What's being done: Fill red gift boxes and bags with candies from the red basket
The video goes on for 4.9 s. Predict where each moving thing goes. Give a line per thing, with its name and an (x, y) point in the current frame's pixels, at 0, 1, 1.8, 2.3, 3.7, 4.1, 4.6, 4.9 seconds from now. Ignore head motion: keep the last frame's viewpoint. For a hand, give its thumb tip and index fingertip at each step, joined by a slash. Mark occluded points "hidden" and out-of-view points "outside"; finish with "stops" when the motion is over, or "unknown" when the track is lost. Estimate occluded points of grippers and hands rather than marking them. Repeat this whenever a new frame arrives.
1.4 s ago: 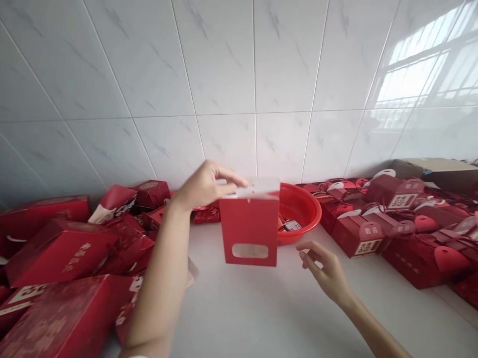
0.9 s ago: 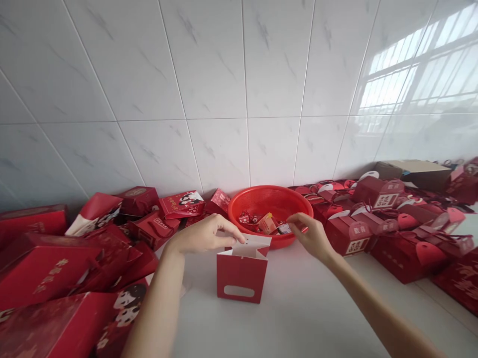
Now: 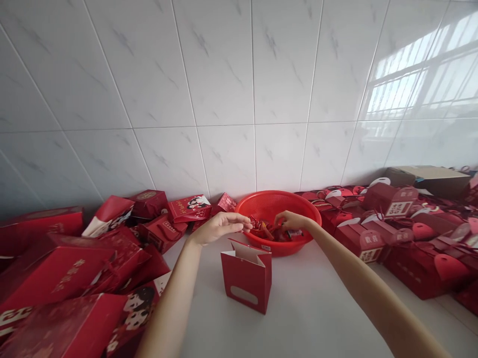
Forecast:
red gift box with oval window: (246, 277) (246, 277) (246, 277) (246, 277) (246, 277) (257, 277) (260, 271) (261, 270)
orange-red snack packet: (266, 233) (266, 233) (266, 233) (279, 222) (265, 213) (245, 228) (243, 233) (251, 234)
green and white snack packet: (295, 233) (285, 223) (300, 216) (304, 214) (295, 233) (303, 250) (305, 256) (297, 256)
left hand: (246, 227)/(252, 224) (275, 219)/(276, 213) unknown
right hand: (279, 233)/(277, 227) (274, 210)/(275, 212) (290, 201)/(294, 202) (295, 197)/(296, 199) (271, 214)/(274, 215) (271, 232)/(282, 239) (272, 241)/(282, 247) (268, 239)/(276, 244)

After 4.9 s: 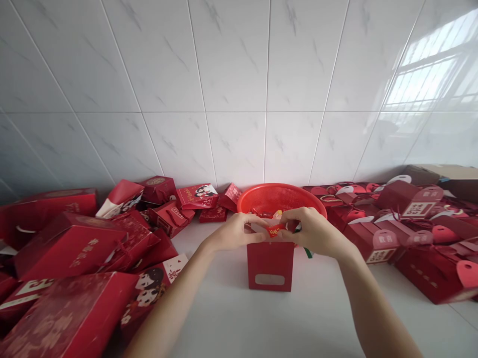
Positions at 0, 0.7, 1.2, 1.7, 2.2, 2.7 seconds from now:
green and white snack packet: (308, 251) (290, 233) (289, 230) (273, 221) (273, 220) (273, 239)
left hand: (270, 237)/(274, 230) (269, 246)/(271, 226) stops
right hand: (277, 231)/(285, 237) (267, 211)/(273, 219) (270, 205)/(277, 216) (275, 215)/(274, 210) (277, 215)/(275, 212) (275, 236)/(269, 240)

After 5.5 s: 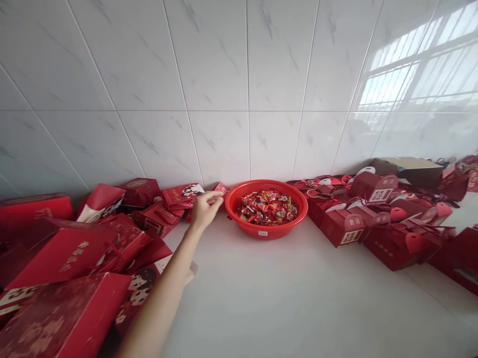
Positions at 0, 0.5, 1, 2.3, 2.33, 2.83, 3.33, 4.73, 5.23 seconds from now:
red gift bag with bride and groom picture: (183, 196) (190, 195) (185, 185) (250, 242) (250, 242) (255, 256) stops
left hand: (220, 198)/(222, 194) (185, 189)/(177, 177) (186, 170)/(181, 160) (246, 214)/(230, 223) (246, 217)/(230, 224) (245, 237)/(233, 240) (249, 228)/(239, 240) (264, 225)/(269, 214) (261, 212)/(266, 208)

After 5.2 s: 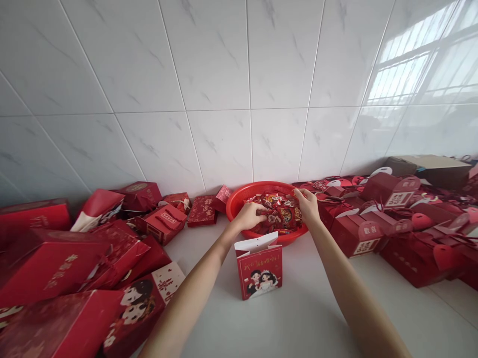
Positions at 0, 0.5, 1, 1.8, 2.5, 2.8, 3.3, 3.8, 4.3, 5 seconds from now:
handful of red wrapped candies: hidden (270, 205) (265, 205) (277, 206) (271, 208) (281, 205) (283, 206) (274, 204) (264, 201) (270, 197)
left hand: (265, 218)/(270, 214) (260, 206)/(261, 199) (259, 205)/(258, 202) (256, 204)/(253, 196) (265, 210)/(261, 207) (258, 213)/(266, 208) (261, 230)/(262, 224) (254, 195)/(257, 200) (262, 198)/(262, 198) (262, 194)/(262, 196)
right hand: (292, 187)/(293, 193) (275, 194)/(276, 196) (265, 208)/(268, 201) (272, 207)/(275, 202) (268, 205)/(269, 201) (276, 199)/(280, 196) (279, 198)/(284, 196) unknown

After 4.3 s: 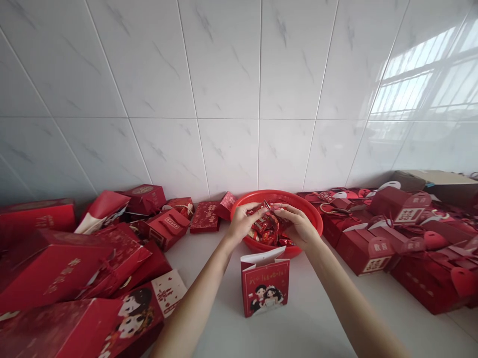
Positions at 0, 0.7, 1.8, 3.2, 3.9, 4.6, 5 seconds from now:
handful of red wrapped candies: (272, 211) (279, 207) (303, 201) (272, 232) (273, 242) hidden hidden
left hand: (270, 208)/(269, 207) (271, 204)/(270, 205) (258, 257)/(267, 258) (255, 280)/(265, 256) (256, 280)/(266, 256) (254, 279)/(266, 255) (252, 273)/(270, 256)
right hand: (275, 210)/(275, 207) (280, 209)/(281, 202) (305, 200)/(307, 190) (262, 234)/(255, 227) (267, 237)/(259, 223) (267, 231)/(253, 228) (276, 248)/(264, 222)

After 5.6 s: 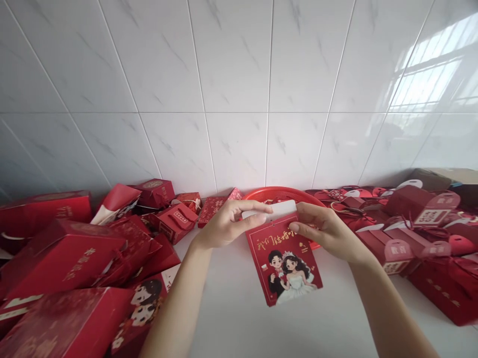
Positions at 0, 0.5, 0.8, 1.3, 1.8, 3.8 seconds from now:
red gift bag with bride and groom picture: (284, 256) (290, 247) (287, 248) (289, 246) (291, 247) hidden
left hand: (265, 219)/(274, 211) (273, 217)/(276, 199) (273, 217)/(278, 201) (279, 216)/(282, 202) (280, 213)/(281, 203) (270, 211)/(271, 211)
right hand: (290, 225)/(293, 227) (298, 208)/(303, 216) (296, 212)/(291, 212) (302, 201)/(294, 209) (298, 204)/(296, 211) unknown

